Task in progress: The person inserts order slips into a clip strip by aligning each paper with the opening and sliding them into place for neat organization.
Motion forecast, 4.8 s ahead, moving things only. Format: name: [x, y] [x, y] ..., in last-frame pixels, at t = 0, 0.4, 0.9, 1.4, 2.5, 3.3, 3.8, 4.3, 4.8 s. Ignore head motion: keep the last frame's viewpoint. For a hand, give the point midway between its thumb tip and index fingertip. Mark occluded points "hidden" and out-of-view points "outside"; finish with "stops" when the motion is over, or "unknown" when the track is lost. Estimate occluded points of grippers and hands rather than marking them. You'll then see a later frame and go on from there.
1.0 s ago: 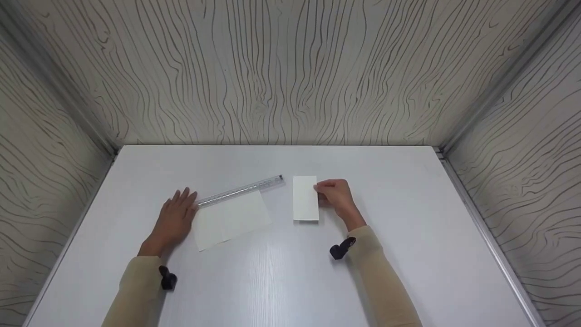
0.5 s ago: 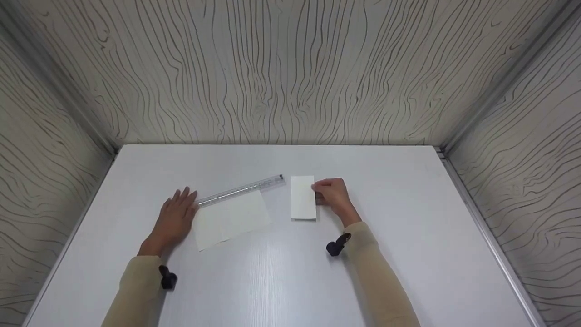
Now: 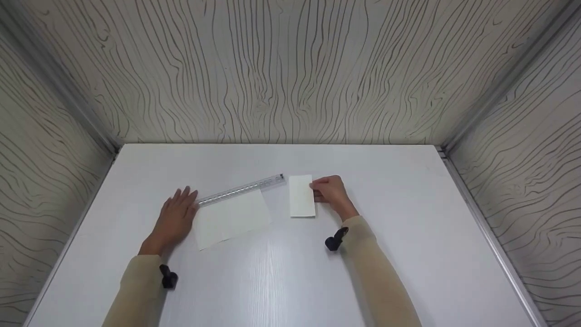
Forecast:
small white paper order slip: [301, 196] [300, 195] [298, 195] [294, 194] [291, 194] [284, 197] [280, 199] stops
right hand: [317, 193] [316, 192] [313, 192] [310, 190] [304, 190] [297, 190] [294, 192] stops

